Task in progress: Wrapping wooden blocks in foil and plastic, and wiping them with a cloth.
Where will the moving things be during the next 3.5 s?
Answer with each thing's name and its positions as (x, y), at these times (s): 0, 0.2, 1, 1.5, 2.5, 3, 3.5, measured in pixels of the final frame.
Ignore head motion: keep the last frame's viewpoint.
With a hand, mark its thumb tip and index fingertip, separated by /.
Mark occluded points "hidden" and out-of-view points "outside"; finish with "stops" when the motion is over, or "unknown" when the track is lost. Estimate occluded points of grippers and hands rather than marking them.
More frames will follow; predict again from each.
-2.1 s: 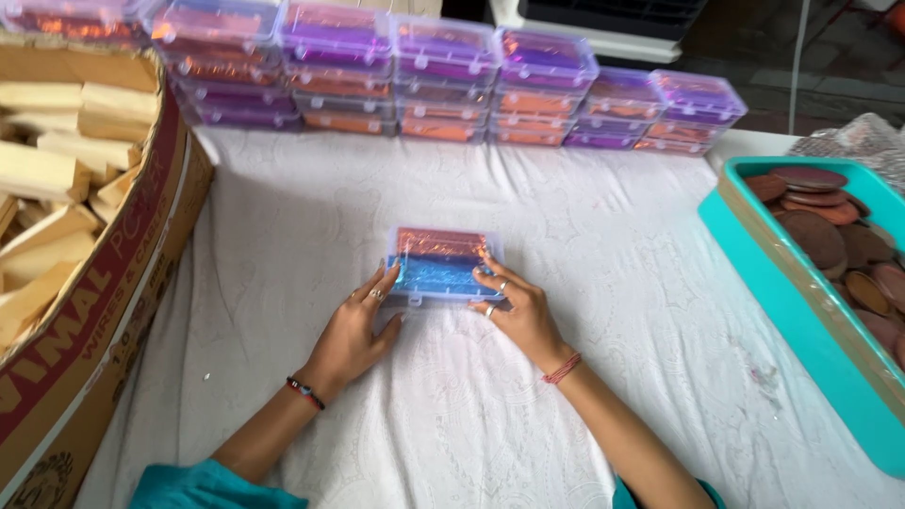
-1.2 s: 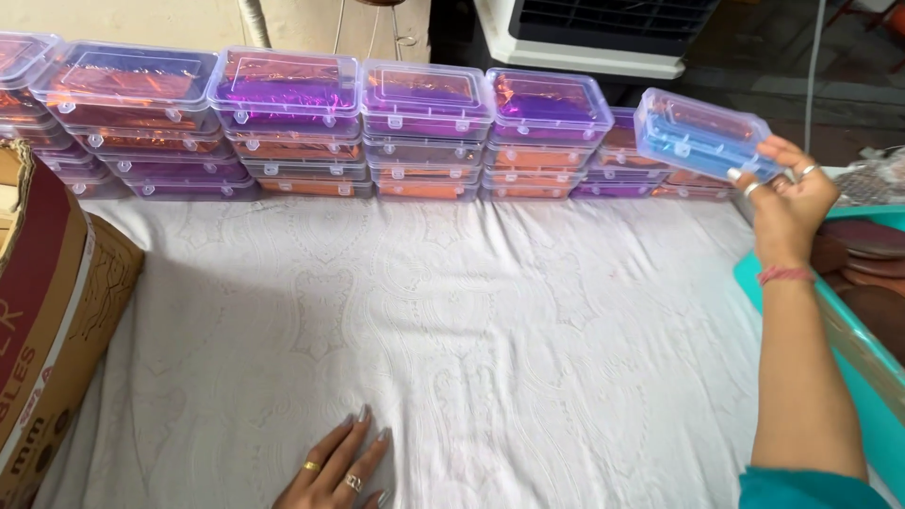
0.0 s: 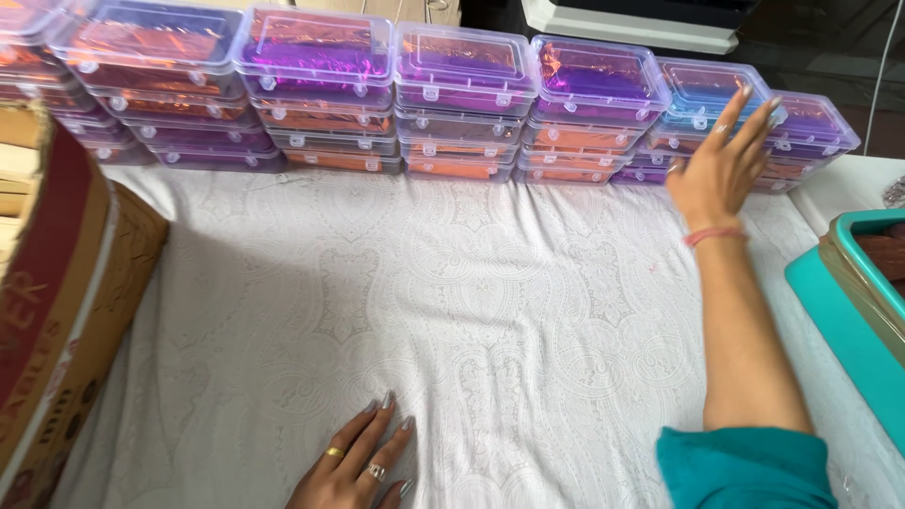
left hand: (406, 480)/(404, 426) (400, 483)/(403, 424) outside outside outside outside outside
right hand: (666, 162)/(744, 95) (561, 259)/(589, 208) outside outside outside outside outside/(337, 404)

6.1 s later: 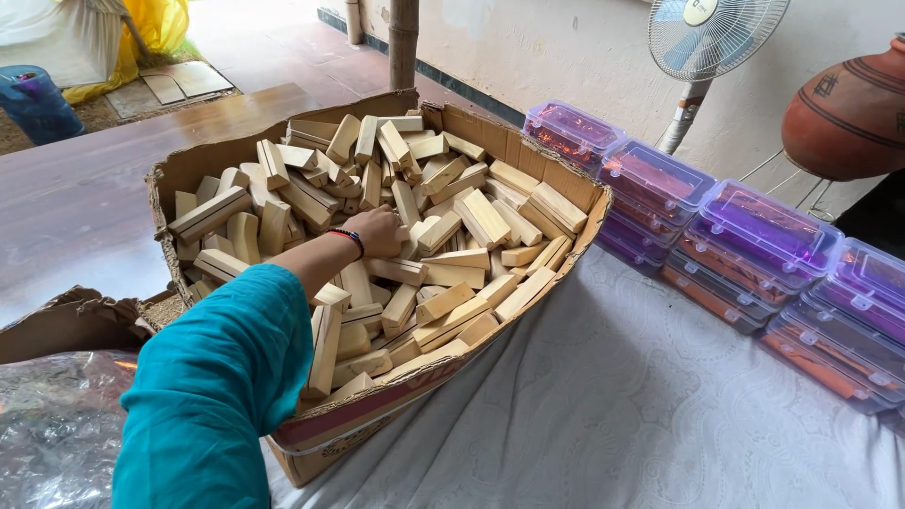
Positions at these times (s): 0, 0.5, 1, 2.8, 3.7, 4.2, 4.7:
white wiping cloth: hidden hidden outside outside outside outside (710, 477)
curved wooden block: hidden hidden (584, 315) (544, 365) stops
rounded wooden block: hidden hidden (580, 411) (553, 444) stops
pale grooved wooden block: hidden hidden hidden (464, 240) (564, 423) (655, 467) outside
left hand: (399, 243)/(393, 233) (390, 243)/(399, 227) (612, 360)/(619, 354) (468, 263)/(457, 235) (561, 444)/(548, 420) (648, 459)/(654, 445) (662, 447)/(719, 489)

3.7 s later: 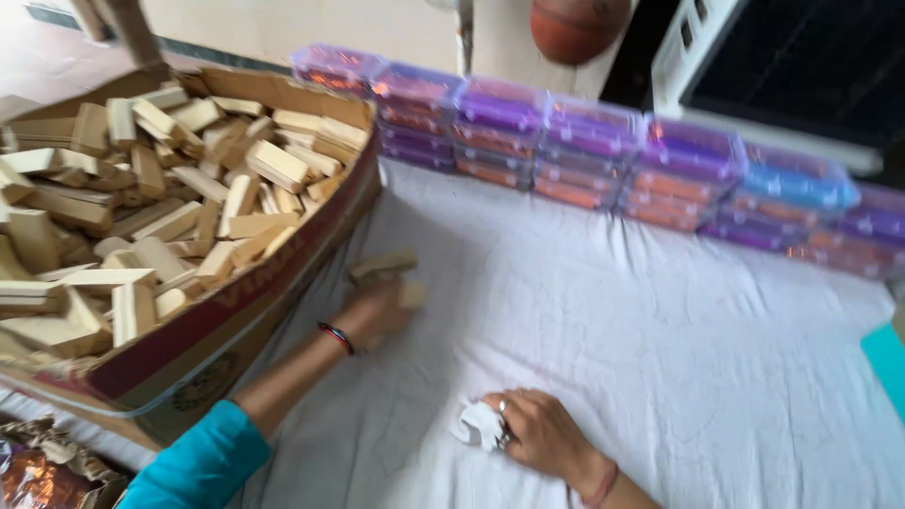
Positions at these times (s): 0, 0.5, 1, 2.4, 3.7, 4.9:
white wiping cloth: (481, 423) (503, 378) (505, 277) (513, 293) (530, 278) (511, 296)
pale grooved wooden block: (407, 296) (476, 292) (501, 319) hidden (500, 318) hidden
left hand: (409, 311)/(397, 300) (467, 288)/(473, 279) (473, 275)/(519, 285) (471, 271)/(518, 292) stops
right hand: (501, 430)/(487, 401) (524, 371)/(515, 359) (515, 329)/(503, 298) (487, 341)/(499, 297) (501, 328)/(512, 289) (522, 321)/(506, 307)

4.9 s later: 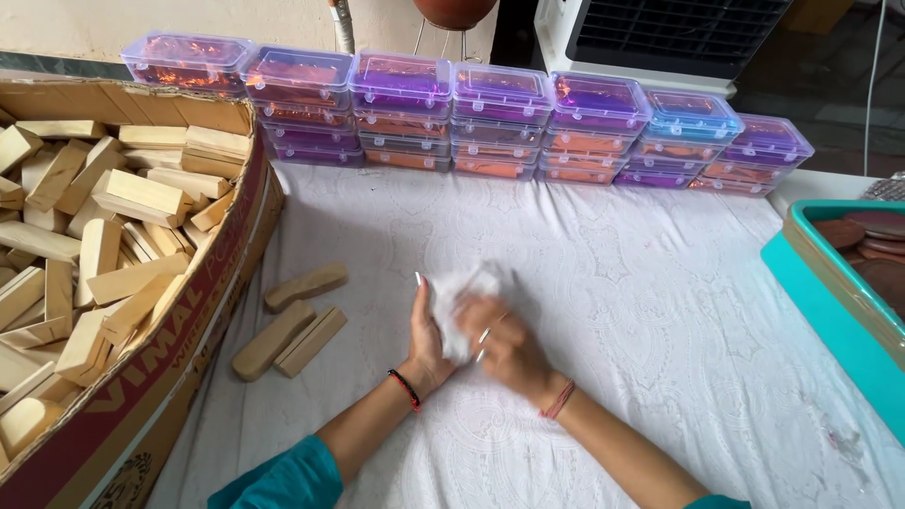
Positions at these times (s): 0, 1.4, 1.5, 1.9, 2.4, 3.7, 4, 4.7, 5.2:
white wiping cloth: (467, 300) (461, 286) (483, 277) (470, 299) (471, 303) (486, 294) (484, 280) (489, 285) (495, 284)
pale grooved wooden block: hidden (457, 326) (464, 318) (455, 324) hidden (460, 310) (459, 313) (475, 316) (476, 312)
left hand: (417, 279)/(476, 291) (441, 290)/(474, 289) (425, 282)/(475, 287) (424, 278)/(483, 295) (412, 280)/(478, 290) (406, 280)/(474, 278) (441, 291)/(476, 291) (458, 301)/(489, 305) (452, 287)/(487, 293)
right hand: (482, 323)/(464, 312) (470, 333)/(456, 311) (475, 325)/(463, 295) (481, 328)/(460, 295) (463, 339)/(442, 320) (463, 332)/(478, 276) (465, 337)/(471, 280) (463, 336)/(469, 279) (474, 329)/(491, 271)

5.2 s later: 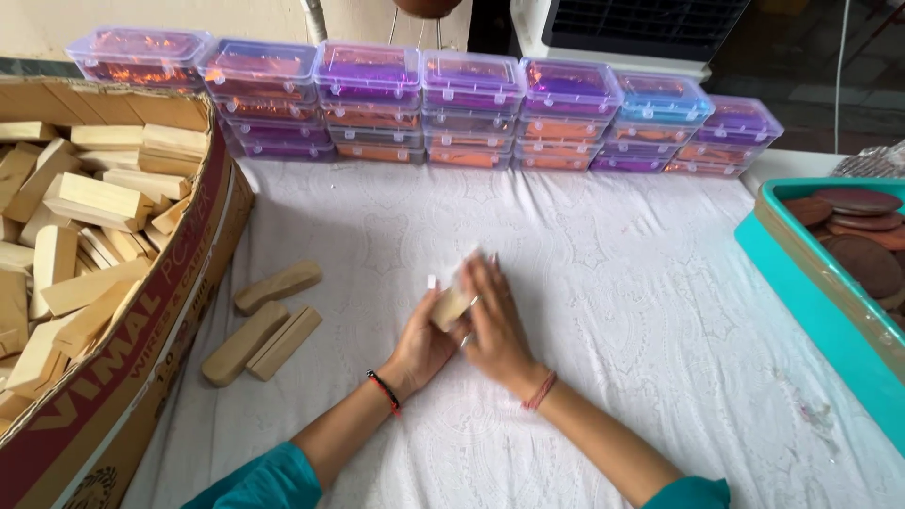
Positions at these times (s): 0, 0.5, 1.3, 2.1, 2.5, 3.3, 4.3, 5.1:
white wiping cloth: (470, 274) (452, 281) (462, 259) (459, 282) (445, 284) (429, 275) (454, 293) (477, 296)
pale grooved wooden block: (454, 304) (453, 306) (451, 308) (455, 322) (440, 329) (457, 279) (454, 282) (455, 311)
left hand: (428, 280)/(464, 284) (417, 276)/(456, 286) (423, 286)/(460, 290) (447, 298)/(463, 295) (434, 291)/(458, 285) (429, 282)/(461, 290) (397, 279)/(454, 283) (457, 304)/(467, 289)
right hand: (450, 320)/(466, 262) (433, 360)/(430, 305) (451, 322)/(452, 276) (474, 309)/(461, 289) (446, 339)/(438, 302) (429, 353)/(434, 297) (430, 357)/(427, 312) (484, 295)/(480, 286)

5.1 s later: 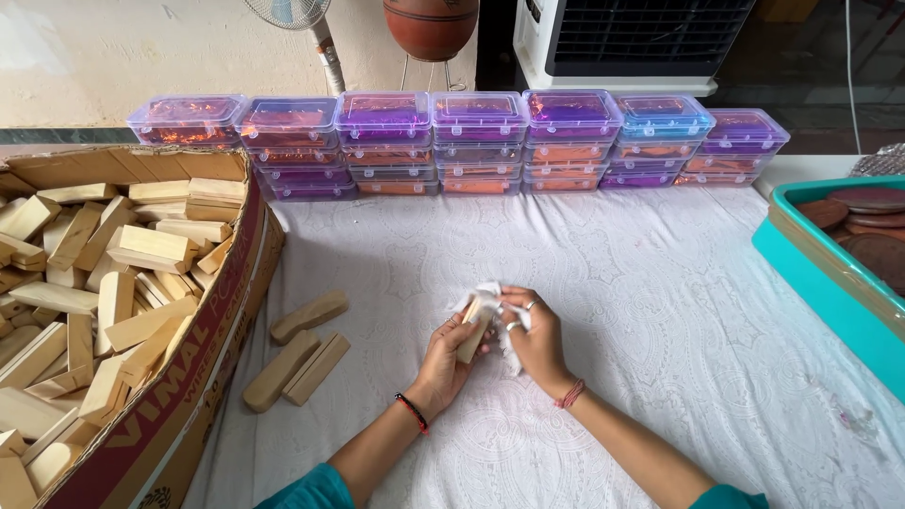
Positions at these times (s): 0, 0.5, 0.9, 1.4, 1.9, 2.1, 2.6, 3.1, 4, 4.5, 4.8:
white wiping cloth: (495, 314) (477, 309) (493, 315) (461, 311) (488, 307) (465, 316) (471, 319) (458, 316) (484, 297) (496, 322) (507, 295)
pale grooved wooden block: (474, 329) (459, 343) (479, 340) (469, 332) (459, 323) hidden hidden hidden hidden (432, 303) (444, 310)
left hand: (475, 323)/(484, 308) (428, 301)/(476, 310) (483, 334)/(490, 317) (449, 315)/(479, 308) (438, 302)/(479, 304) (443, 308)/(478, 310) (460, 320)/(477, 309) (449, 312)/(483, 313) (488, 337)/(488, 303) (430, 286)/(442, 281) (435, 292)/(441, 282)
right hand: (502, 312)/(497, 304) (468, 346)/(459, 308) (505, 313)/(498, 311) (473, 349)/(454, 341) (481, 332)/(477, 302) (466, 351)/(457, 329) (477, 341)/(473, 327) (462, 360)/(452, 342) (499, 327)/(500, 274) (501, 302)/(491, 297) (506, 306)/(506, 286)

